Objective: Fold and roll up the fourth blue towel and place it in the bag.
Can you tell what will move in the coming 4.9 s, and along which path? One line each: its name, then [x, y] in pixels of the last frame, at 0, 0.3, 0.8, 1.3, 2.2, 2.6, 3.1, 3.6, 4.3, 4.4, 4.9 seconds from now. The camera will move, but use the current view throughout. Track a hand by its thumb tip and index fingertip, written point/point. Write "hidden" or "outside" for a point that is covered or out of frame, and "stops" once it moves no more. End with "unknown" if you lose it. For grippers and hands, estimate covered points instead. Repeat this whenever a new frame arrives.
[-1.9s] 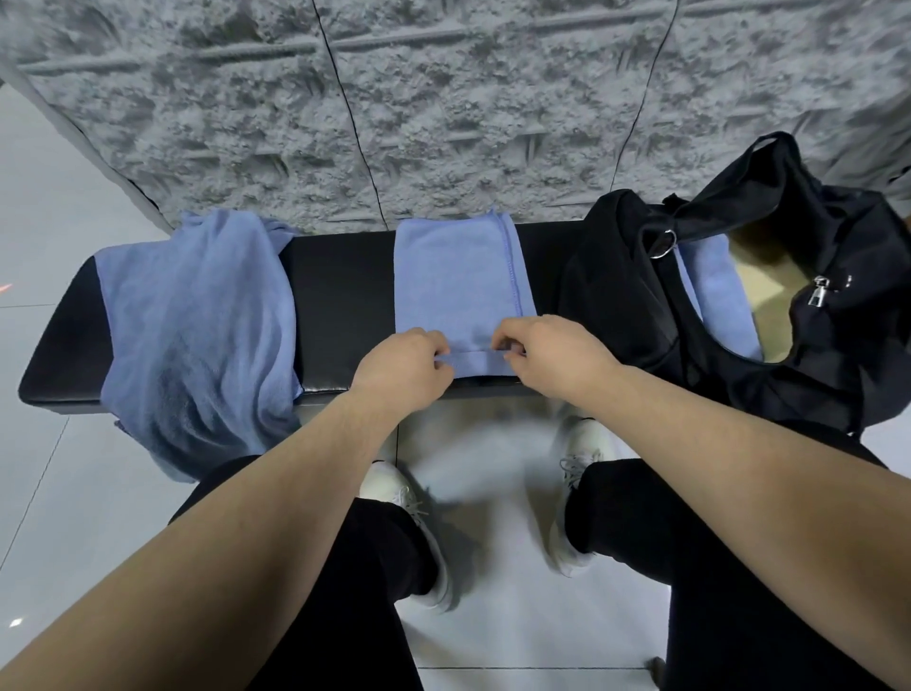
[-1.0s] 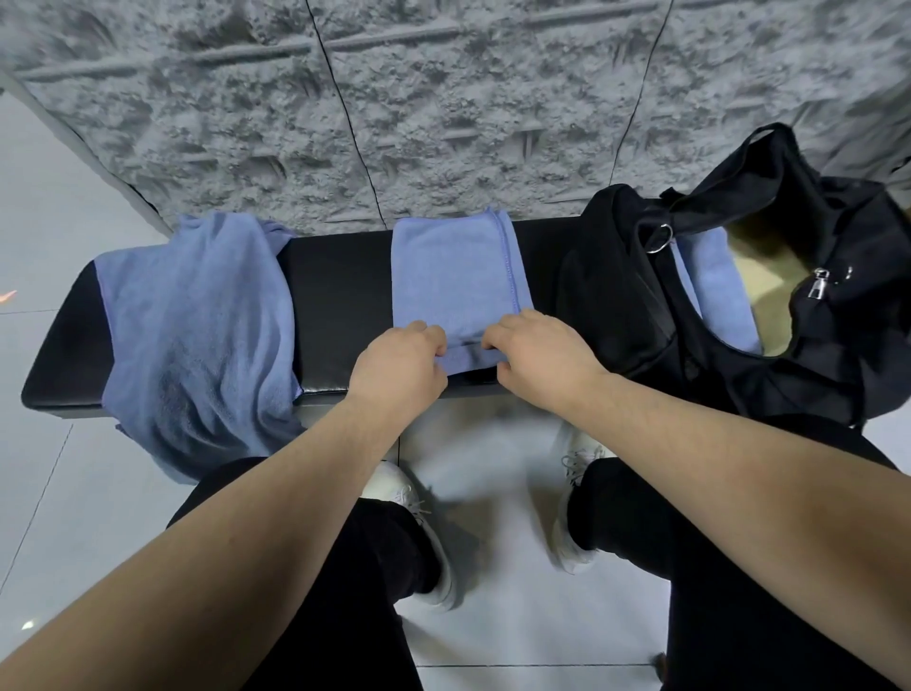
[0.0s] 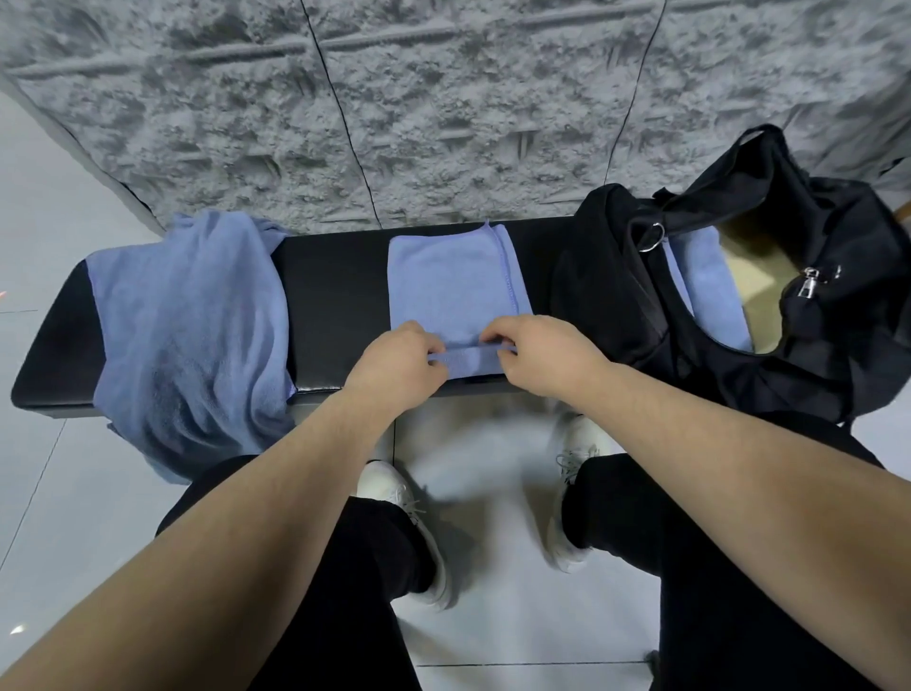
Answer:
blue towel: [457, 303] [456, 299] [456, 299] [461, 305] [455, 298] [455, 299] [466, 315] [464, 310] [469, 324] stops
left hand: [432, 359]/[438, 361] [424, 346]/[440, 336] [432, 363]/[440, 342] [436, 366]/[444, 349] [419, 335]/[439, 324] [434, 357]/[441, 327] [439, 354]/[429, 361] [435, 338]/[438, 329] [442, 360]/[440, 354] [444, 362]/[437, 364] [450, 339]/[440, 355]
right hand: [509, 350]/[483, 343] [507, 336]/[485, 335] [500, 360]/[482, 340] [499, 359]/[478, 342] [496, 353]/[490, 346] [500, 345]/[480, 328] [488, 361]/[481, 356] [489, 353]/[467, 330] [499, 354]/[471, 338] [498, 358]/[472, 344] [483, 363]/[468, 327]

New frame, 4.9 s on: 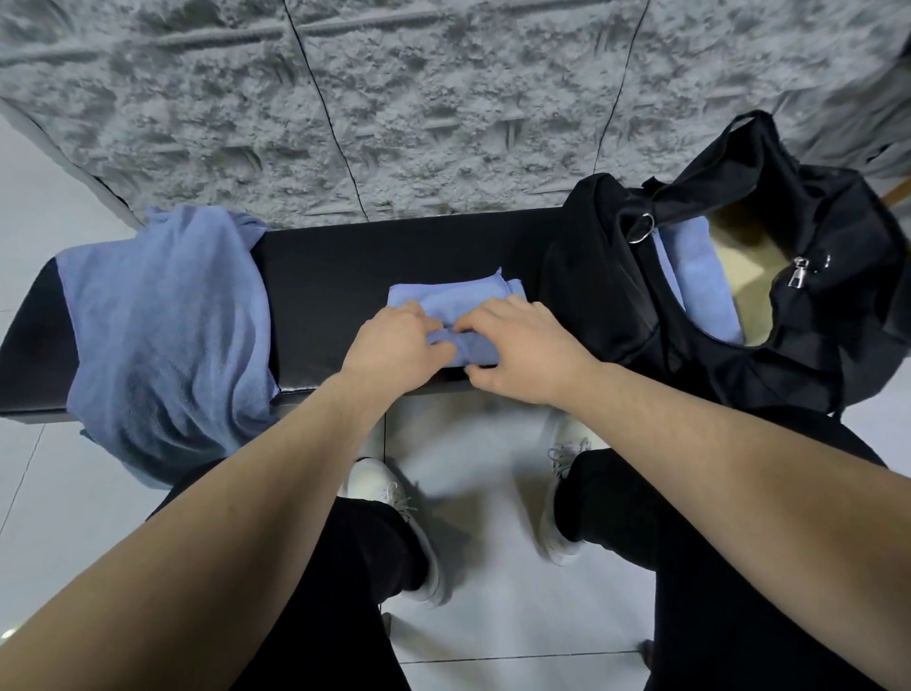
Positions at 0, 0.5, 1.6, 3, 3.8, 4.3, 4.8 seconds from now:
blue towel: [455, 322] [455, 326] [452, 342] [437, 303] [446, 291] [535, 309] [704, 284]
left hand: [437, 336]/[428, 352] [438, 346]/[425, 348] [433, 326]/[434, 322] [428, 316]/[429, 291] [471, 282]/[396, 266] [543, 230]/[512, 240] [709, 211]/[658, 209]
right hand: [471, 359]/[455, 322] [478, 340]/[456, 333] [473, 362]/[452, 331] [459, 310]/[461, 291] [447, 358]/[480, 319] [564, 228]/[522, 274] [746, 217]/[717, 194]

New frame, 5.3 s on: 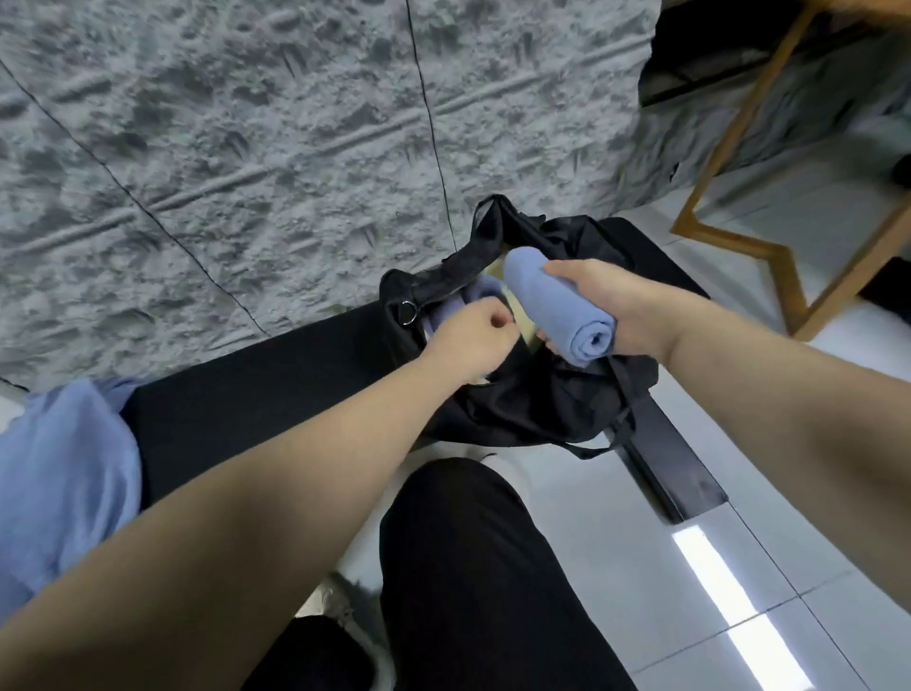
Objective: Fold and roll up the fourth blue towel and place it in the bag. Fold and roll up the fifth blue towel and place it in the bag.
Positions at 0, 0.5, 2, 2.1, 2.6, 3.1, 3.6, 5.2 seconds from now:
blue towel: [557, 305] [534, 295] [519, 305] stops
blue towel: [60, 482] [60, 482] [60, 482] [60, 482] [60, 482] [60, 482] [89, 513] [280, 433]
left hand: [505, 321]/[506, 331] [545, 372]/[552, 363] [533, 357]/[545, 323] [538, 346]/[536, 325] [401, 370]/[410, 352] [157, 493]/[161, 460] outside [181, 389]/[232, 412]
right hand: [543, 268]/[536, 303] [646, 288]/[636, 283] [544, 305]/[543, 320] [544, 300]/[541, 311] [421, 281]/[420, 302] [215, 421]/[232, 435] [182, 467]/[182, 489] [209, 389]/[205, 404]

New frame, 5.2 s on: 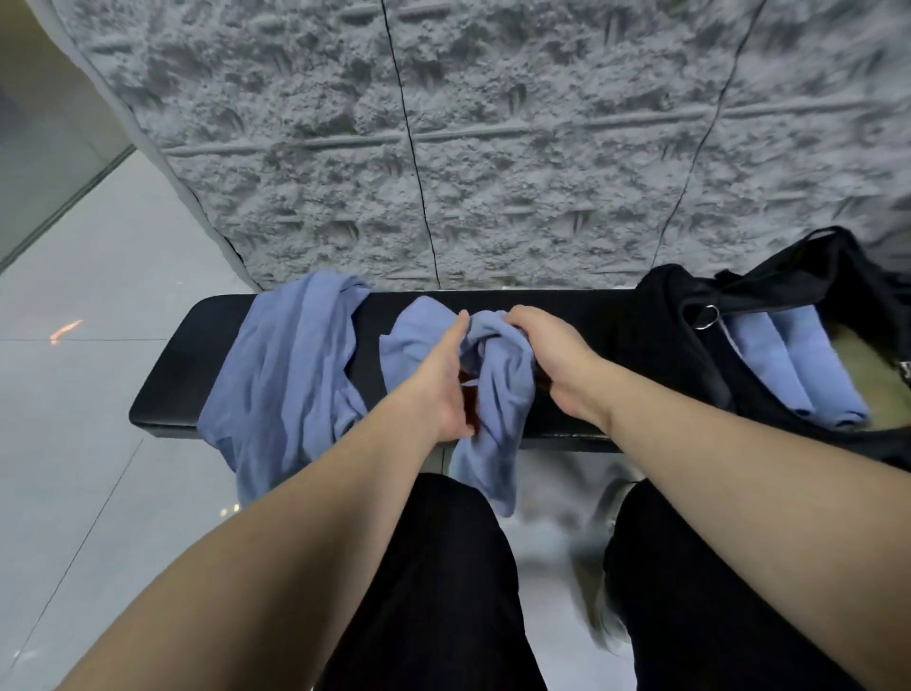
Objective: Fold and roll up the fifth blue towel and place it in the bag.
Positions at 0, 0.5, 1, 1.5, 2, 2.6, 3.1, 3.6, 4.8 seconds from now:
blue towel: [481, 382] [508, 384] [501, 364] [507, 373] [511, 387] [501, 375] [505, 371] [505, 372] [522, 371]
left hand: [475, 314]/[500, 351] [513, 314]/[525, 299] [460, 281]/[461, 268] [435, 255]/[439, 238] [480, 313]/[476, 318] [444, 284]/[451, 279] [493, 335]/[499, 342] [481, 349]/[492, 360] [433, 386]/[464, 381]
right hand: [499, 322]/[487, 335] [518, 346]/[511, 355] [577, 276]/[574, 285] [552, 272]/[551, 259] [534, 336]/[540, 338] [534, 289]/[554, 293] [542, 340]/[533, 347] [602, 380]/[596, 378] [677, 423]/[644, 416]

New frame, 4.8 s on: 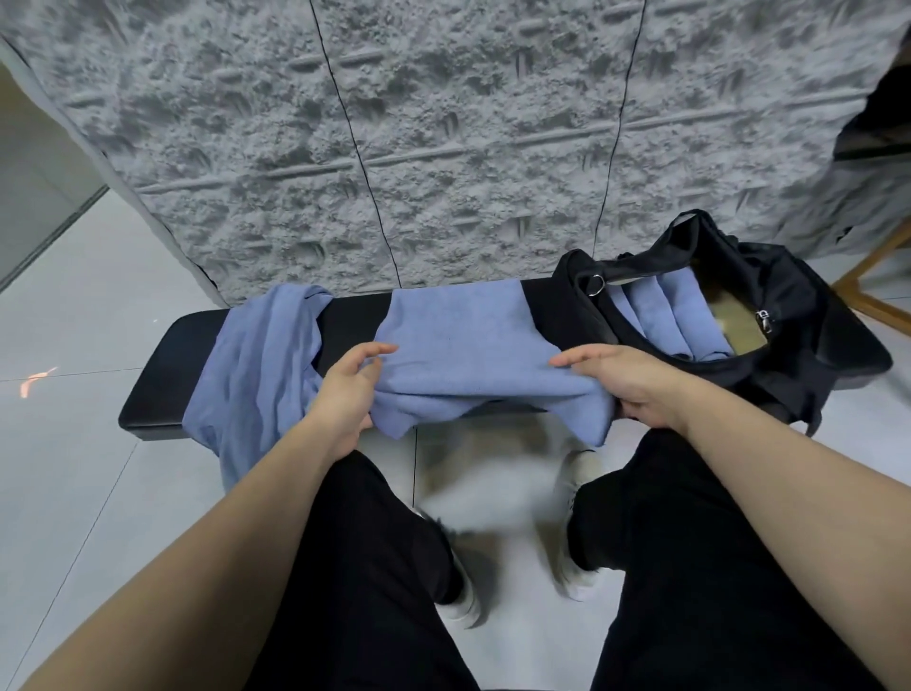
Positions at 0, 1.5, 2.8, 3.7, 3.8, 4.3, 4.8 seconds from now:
left hand: [378, 356]/[402, 348] [360, 374]/[397, 352] [395, 404]/[395, 400] [446, 384]/[400, 388] [431, 369]/[397, 378] [383, 301]/[382, 310] [388, 274]/[392, 280]
right hand: [573, 367]/[548, 365] [563, 370]/[588, 384] [556, 387]/[546, 382] [509, 367]/[537, 358] [522, 353]/[538, 350] [525, 300]/[539, 308] [504, 279]/[512, 285]

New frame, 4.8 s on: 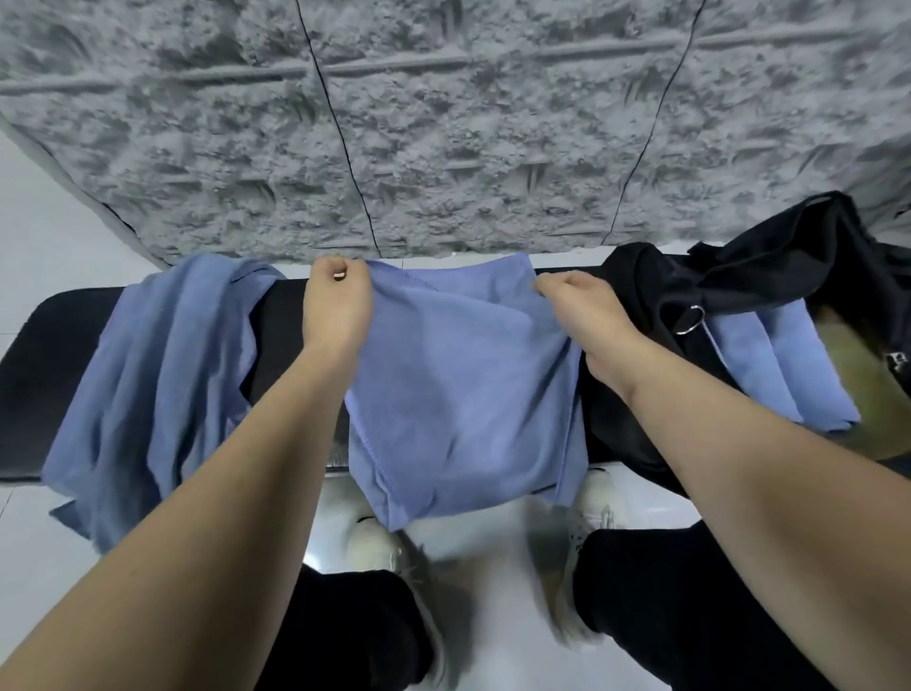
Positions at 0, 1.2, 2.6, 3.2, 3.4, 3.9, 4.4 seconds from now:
left hand: [354, 265]/[360, 278] [460, 273]/[461, 294] [482, 259]/[493, 243] [382, 277]/[388, 267] [358, 289]/[361, 293] [428, 294]/[427, 287] [463, 311]/[457, 303]
right hand: [533, 284]/[544, 295] [462, 312]/[466, 309] [500, 253]/[490, 258] [515, 262]/[516, 247] [515, 268]/[500, 242] [454, 274]/[448, 303] [464, 279]/[451, 285]

